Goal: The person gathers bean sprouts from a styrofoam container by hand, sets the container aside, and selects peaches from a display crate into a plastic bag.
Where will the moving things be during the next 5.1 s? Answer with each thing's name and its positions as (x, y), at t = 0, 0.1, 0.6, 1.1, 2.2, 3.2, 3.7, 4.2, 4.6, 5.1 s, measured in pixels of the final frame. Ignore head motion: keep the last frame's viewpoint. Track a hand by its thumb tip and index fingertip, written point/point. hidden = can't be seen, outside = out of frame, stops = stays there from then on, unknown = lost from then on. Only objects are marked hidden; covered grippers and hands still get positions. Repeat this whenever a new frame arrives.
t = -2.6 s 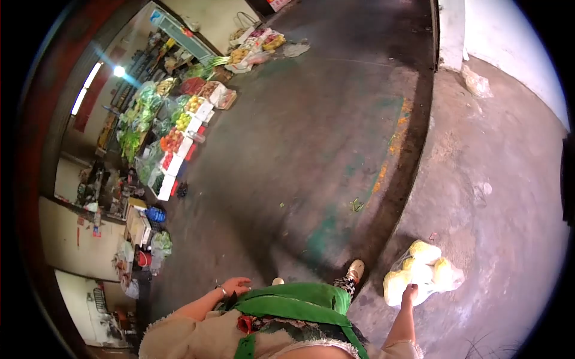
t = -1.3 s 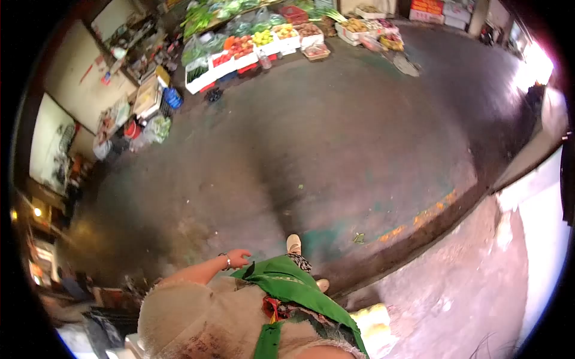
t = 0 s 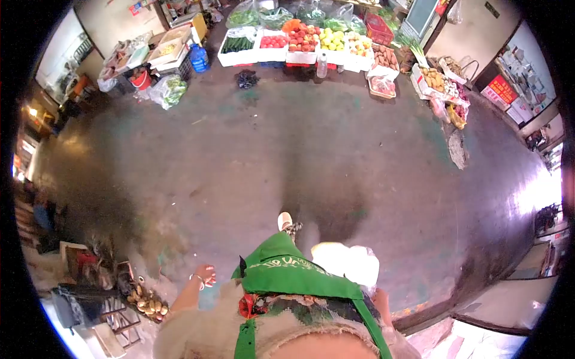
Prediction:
clear plastic bag of pale cabbages: (347, 263) (350, 252) (359, 202) (352, 144) (344, 73) (340, 76) stops
left hand: (215, 271)/(214, 264) (216, 258)/(215, 252) (239, 150)/(237, 147) (263, 141)/(260, 143) (281, 66)/(276, 71) (291, 52)/(286, 56) (277, 57)/(274, 60) (258, 60)/(257, 64) (260, 58)/(256, 63) (271, 40)/(266, 45)
right hand: (370, 293)/(371, 291) (376, 279)/(377, 277) (396, 201)/(392, 202) (376, 116)/(375, 119) (360, 46)/(360, 45) (351, 46)/(351, 49) (342, 51)/(344, 55) (318, 37)/(316, 44) (316, 36)/(316, 42) (318, 33)/(320, 35)

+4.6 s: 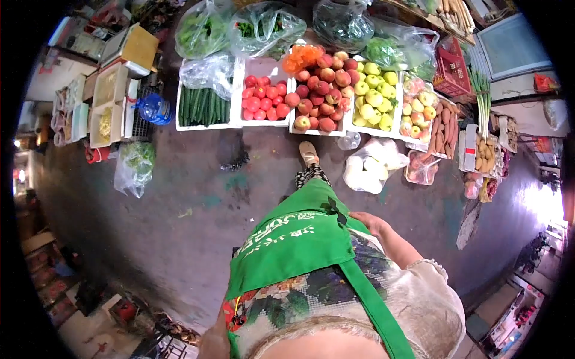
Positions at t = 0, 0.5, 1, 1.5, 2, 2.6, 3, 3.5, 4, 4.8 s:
orange plastic bag: (301, 59) (301, 59) (298, 58) (270, 120) (231, 181) (246, 168) (274, 147) (280, 165) (265, 181) (273, 179)
round pink-red peach: (292, 100) (292, 100) (292, 100) (292, 100) (292, 100) (292, 100) (292, 100) (292, 100) (292, 100) (306, 99)
left hand: (247, 264)/(243, 256) (258, 225)/(249, 220) (260, 213)/(249, 211) (251, 148)/(235, 138) (222, 174)/(215, 158) (237, 156)/(233, 148) (276, 133)/(254, 117) (278, 159)/(272, 139) (260, 176)/(255, 165) (270, 169)/(265, 161)
right hand: (349, 212)/(345, 215) (355, 128)/(357, 120) (309, 58)/(313, 40) (287, 104)/(286, 100) (230, 166)/(226, 164) (250, 153)/(243, 149) (282, 135)/(272, 128) (286, 135)/(280, 136) (299, 113)/(300, 99) (302, 106)/(311, 93)

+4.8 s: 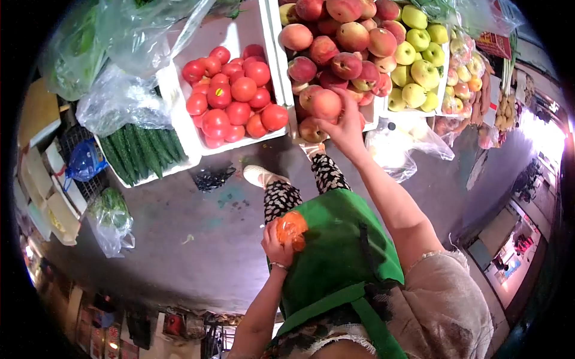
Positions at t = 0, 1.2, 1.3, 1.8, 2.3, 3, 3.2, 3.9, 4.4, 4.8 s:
round pink-red peach: (326, 104) (323, 77) stops
dark red peach: (347, 66) (360, 74) (361, 76) (376, 112) stops
red and cream peach: (381, 84) (381, 84) (381, 84) (381, 84) (381, 84) (363, 75) (366, 75) (377, 83) (385, 88) (383, 90)
red and yellow peach: (382, 42) (382, 42) (382, 42) (382, 42) (382, 42) (382, 42) (382, 42) (372, 69) (370, 75) (370, 75)
right hand: (318, 119)/(332, 89) (360, 84)/(376, 62) (363, 87)/(377, 65) (373, 118)/(391, 108) (381, 107)/(395, 97) (371, 86)/(379, 69) (384, 75)/(391, 62) (370, 82)/(382, 56) (389, 90)/(394, 76) (394, 49)/(409, 35)

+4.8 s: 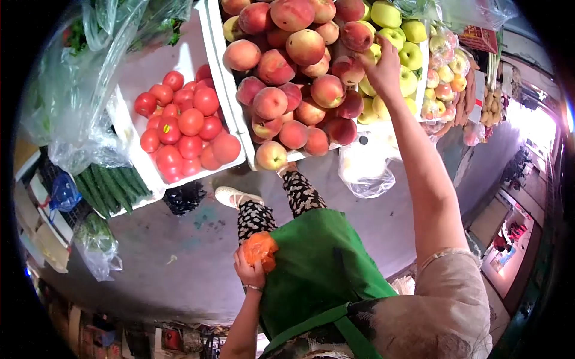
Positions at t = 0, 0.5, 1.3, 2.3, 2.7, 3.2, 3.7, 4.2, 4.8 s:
large dusky red peach: (357, 36) (327, 80) (302, 88) stops
dark red peach: (349, 9) (349, 9) (344, 14) (337, 53) stops
right hand: (358, 56)/(377, 36) (326, 96)/(338, 60) (345, 56)/(362, 29) (316, 81)/(319, 49) (273, 119)/(256, 94) (264, 120)/(259, 90) (286, 79)/(299, 49) (297, 65)/(315, 35) (276, 32)/outside

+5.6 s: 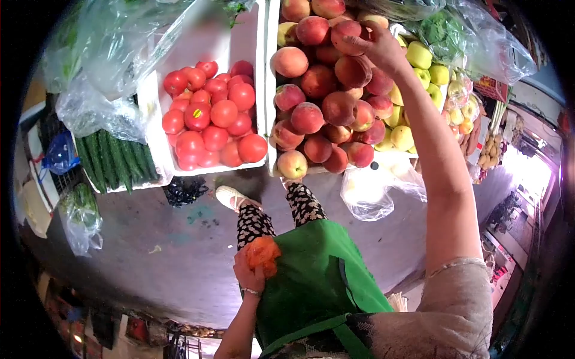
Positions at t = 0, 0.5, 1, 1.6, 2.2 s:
orange plastic bag: (262, 255) (262, 252) (262, 250) (264, 251) (293, 261)
left hand: (260, 261)/(248, 245) (259, 259)/(247, 243) (257, 260)/(247, 244) (264, 255)/(253, 241) (288, 269)/(277, 248)
right hand: (345, 39)/(363, 23) outside/(336, 6) (266, 85)/(263, 57) (322, 256)/(321, 221) (315, 272)/(313, 247)

